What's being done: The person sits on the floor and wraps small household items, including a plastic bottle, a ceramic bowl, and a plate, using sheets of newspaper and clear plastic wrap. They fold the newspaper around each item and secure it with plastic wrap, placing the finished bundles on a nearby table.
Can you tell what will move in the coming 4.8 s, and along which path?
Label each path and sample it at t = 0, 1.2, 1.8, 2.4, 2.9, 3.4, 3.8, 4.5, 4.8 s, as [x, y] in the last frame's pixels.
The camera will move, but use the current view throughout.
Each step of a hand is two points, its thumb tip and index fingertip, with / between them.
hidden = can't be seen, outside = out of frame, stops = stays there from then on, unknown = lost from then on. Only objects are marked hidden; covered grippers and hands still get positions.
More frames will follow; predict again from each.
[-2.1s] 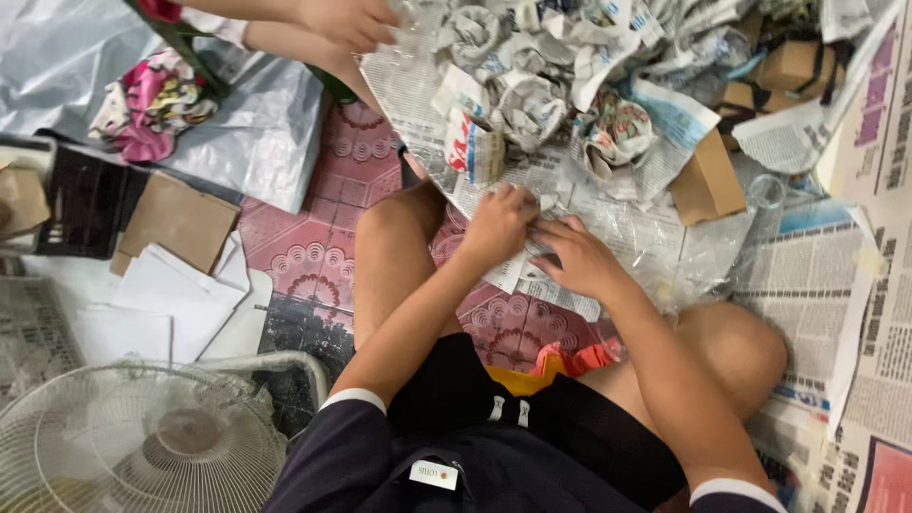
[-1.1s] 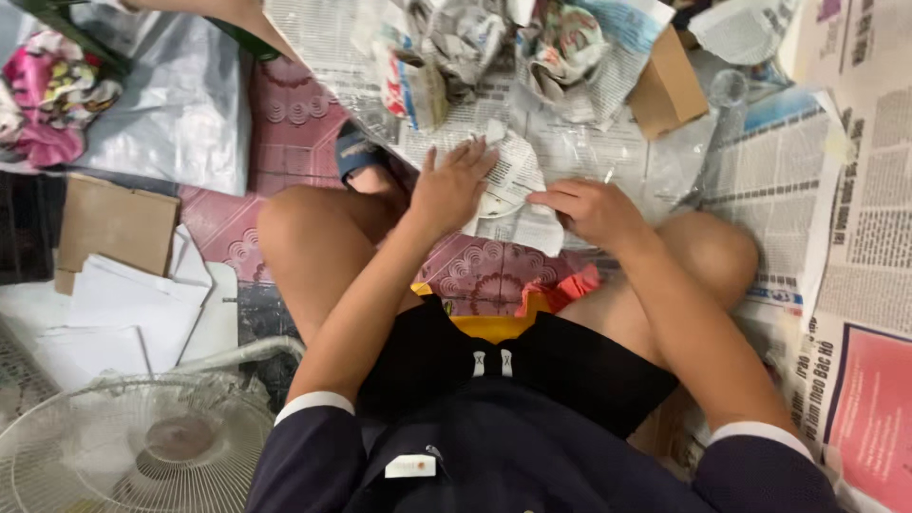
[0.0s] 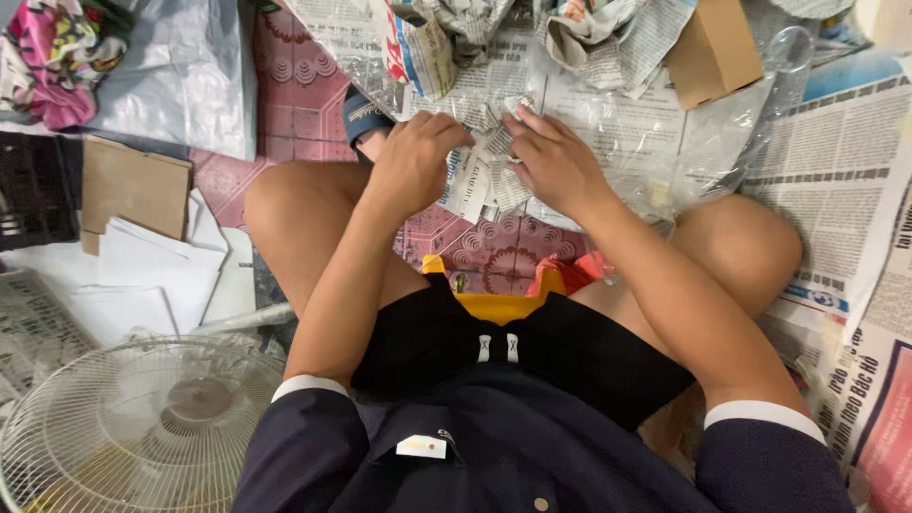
small plate wrapped in newspaper: [484, 160] [494, 166] [500, 166] [498, 164] [508, 164] [510, 159] [499, 156] outside outside
left hand: [440, 164]/[468, 152] [474, 180]/[477, 172] [486, 214]/[484, 177] [516, 219]/[506, 193] [507, 203]/[504, 194] [526, 182]/[524, 172] [525, 153]/[520, 113] [603, 179]/[619, 120] [615, 175]/[626, 129]
right hand: [513, 172]/[520, 157] [518, 165]/[517, 160] [510, 212]/[517, 153] [520, 172]/[522, 159] [522, 218]/[516, 162] [510, 200]/[501, 141] [527, 179]/[513, 148] outside outside

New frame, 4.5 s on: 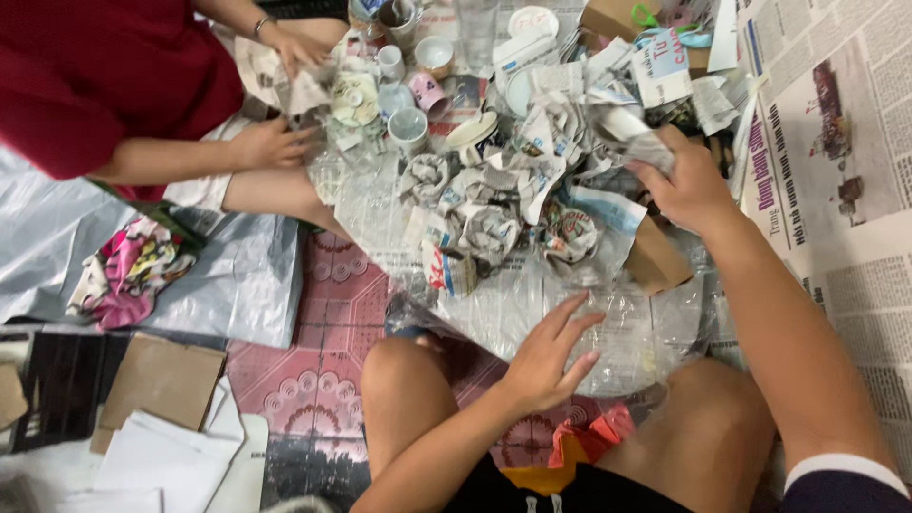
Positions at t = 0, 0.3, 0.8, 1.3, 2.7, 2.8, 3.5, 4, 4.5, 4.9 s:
small plate wrapped in newspaper: [636, 140] [570, 93] [531, 86] [544, 71] stops
torn newspaper sheet with blue print: hidden hidden hidden hidden [704, 101] [675, 154] [539, 364] [500, 343] [518, 334] [540, 345]
left hand: [594, 356]/[597, 314] [602, 353]/[603, 319] [600, 347]/[605, 313] [600, 351]/[605, 321] [589, 326]/[598, 301] [580, 315]/[584, 286] [524, 367]/[524, 340] [491, 318]/[500, 319] [522, 331]/[507, 299] [542, 362]/[533, 337]
right hand: [635, 167]/[646, 149] [582, 117]/[587, 95] [563, 110]/[556, 86] [600, 87]/[590, 78] [714, 159]/[723, 135] [691, 200]/[701, 177] [571, 349]/[558, 329] [532, 363]/[523, 348] [547, 343]/[543, 352] [565, 346]/[560, 352]

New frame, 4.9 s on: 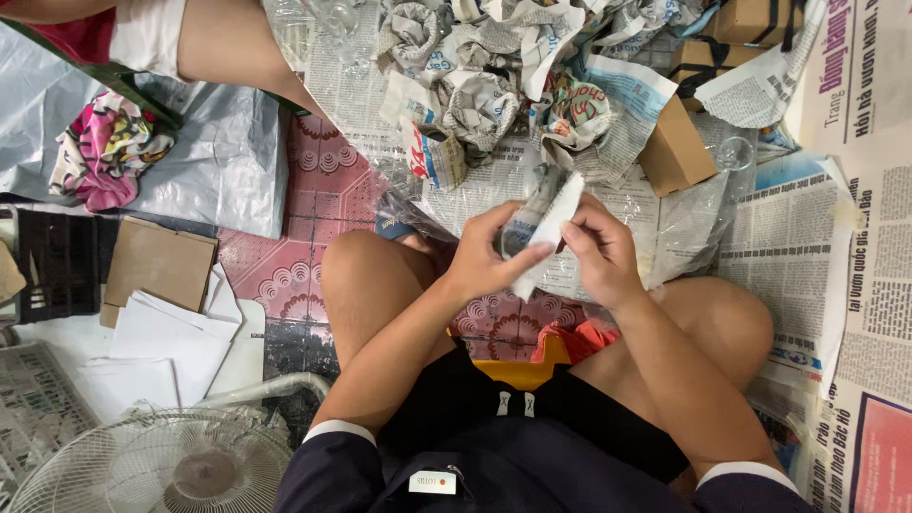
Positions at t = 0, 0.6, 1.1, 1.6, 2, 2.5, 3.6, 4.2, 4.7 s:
torn newspaper sheet with blue print: [542, 228] [500, 207] [521, 237] [556, 237] [543, 249] [561, 230] [554, 221] [566, 217] [575, 216]
left hand: [541, 245]/[535, 220] [464, 186]/[470, 195] [519, 248]/[513, 226] [477, 210]/[468, 193] [481, 219]/[486, 197] [499, 199]/[498, 174] [517, 253]/[501, 197] [531, 253]/[525, 204] [556, 238]/[556, 201]
right hand: [569, 230]/[562, 237] [564, 235]/[587, 186] [537, 247]/[536, 238] [623, 210]/[625, 205] [595, 216]/[608, 189] [513, 305]/[518, 245] [546, 227]/[572, 187] [459, 223]/[455, 208] [317, 153]/[315, 107]

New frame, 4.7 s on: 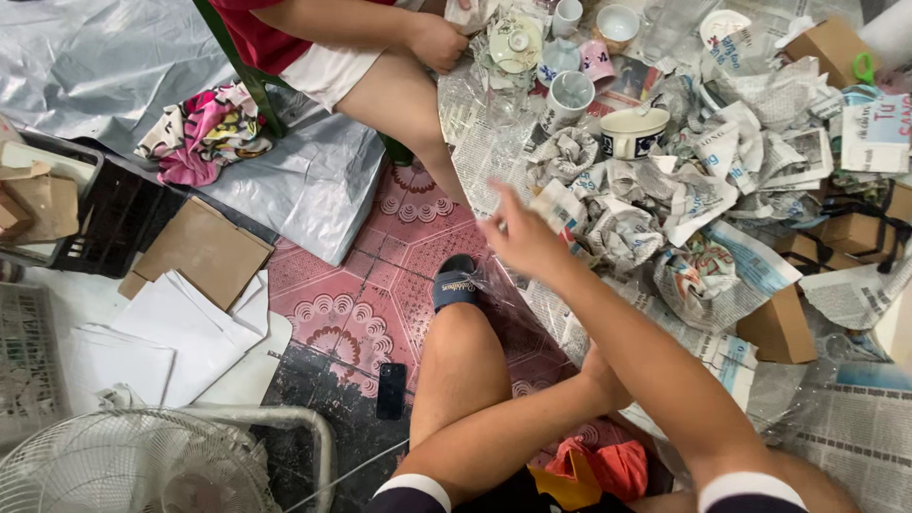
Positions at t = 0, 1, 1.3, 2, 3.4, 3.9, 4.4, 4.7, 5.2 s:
torn newspaper sheet with blue print: [684, 356] [667, 360] [652, 326] [609, 408] [628, 385] [617, 386] [620, 377] [623, 382] [619, 369]
small clear glass: hidden [706, 330] [725, 332] [661, 342] [628, 312] [636, 301] [638, 296] [644, 300] [645, 302]
left hand: [657, 369]/[667, 335] [632, 381]/[647, 337] [631, 391]/[651, 340] [583, 388]/[580, 392] [623, 355]/[613, 339] [636, 298]/[623, 278] [627, 310]/[615, 281] [630, 321]/[628, 293] [624, 314]/[632, 285]
right hand: [483, 224]/[492, 182] [745, 315]/[730, 322] [778, 334]/[758, 337] [710, 333]/[696, 340] [674, 306]/[653, 307] [661, 307]/[645, 305] [653, 311]/[653, 298] [652, 317]/[658, 300] [651, 322]/[678, 298]

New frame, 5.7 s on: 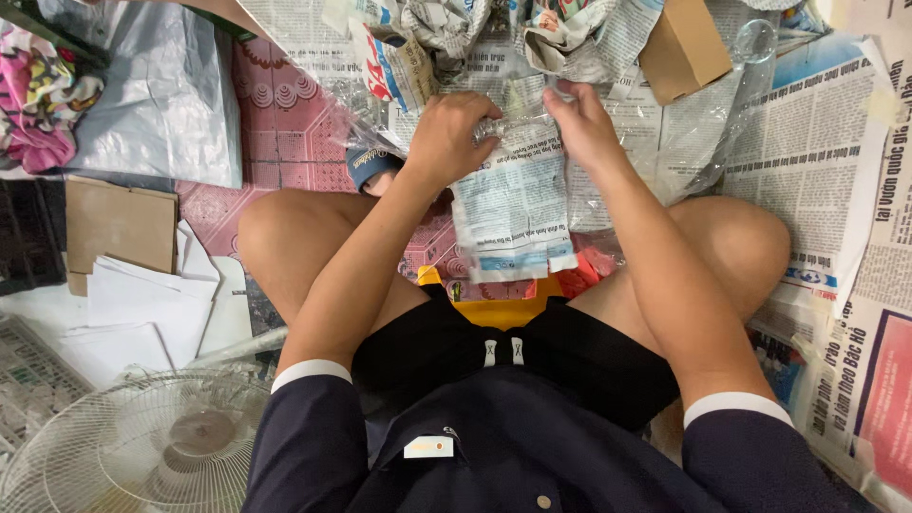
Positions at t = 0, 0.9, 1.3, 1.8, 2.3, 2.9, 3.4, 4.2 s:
torn newspaper sheet with blue print: [513, 192] [527, 191] [521, 194] [521, 199] [523, 192] [507, 181] [517, 169] [501, 175]
left hand: [494, 141]/[494, 116] [492, 143]/[491, 125] [492, 143]/[491, 136] [492, 144]/[496, 123] [493, 150]/[503, 117] [483, 131]/[510, 110] [485, 139]/[507, 109] [490, 141]/[508, 117]
right hand: [544, 96]/[559, 83] [539, 131]/[542, 115] [518, 119]/[526, 100] [531, 135]/[519, 105] [539, 145]/[519, 109] [523, 138]/[521, 109] [530, 148]/[521, 118] [529, 143]/[528, 117]

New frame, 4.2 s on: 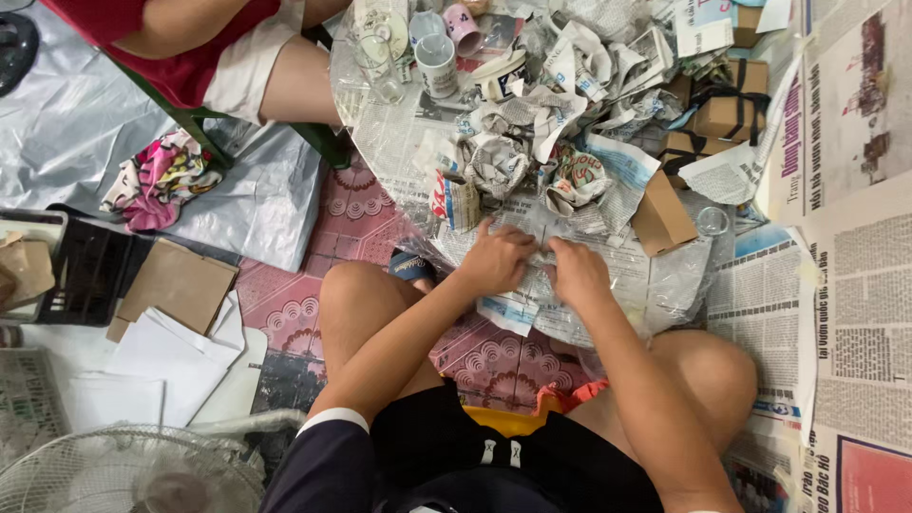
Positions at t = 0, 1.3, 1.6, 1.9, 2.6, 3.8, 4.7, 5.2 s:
torn newspaper sheet with blue print: [522, 292] [528, 282] [526, 268] [532, 268] [538, 245] [535, 279] [583, 248] [583, 251]
left hand: [517, 265]/[534, 250] [527, 266]/[526, 247] [523, 263]/[528, 249] [529, 266]/[527, 253] [520, 251]/[527, 242] [538, 301]/[533, 277] [572, 220]/[566, 230] [582, 235]/[575, 216]
right hand: [547, 272]/[548, 253] [559, 268]/[542, 248] [543, 269]/[544, 249] [541, 269]/[544, 246] [550, 256]/[546, 235] [539, 301]/[539, 273] [604, 247]/[608, 248] [606, 266]/[613, 248]

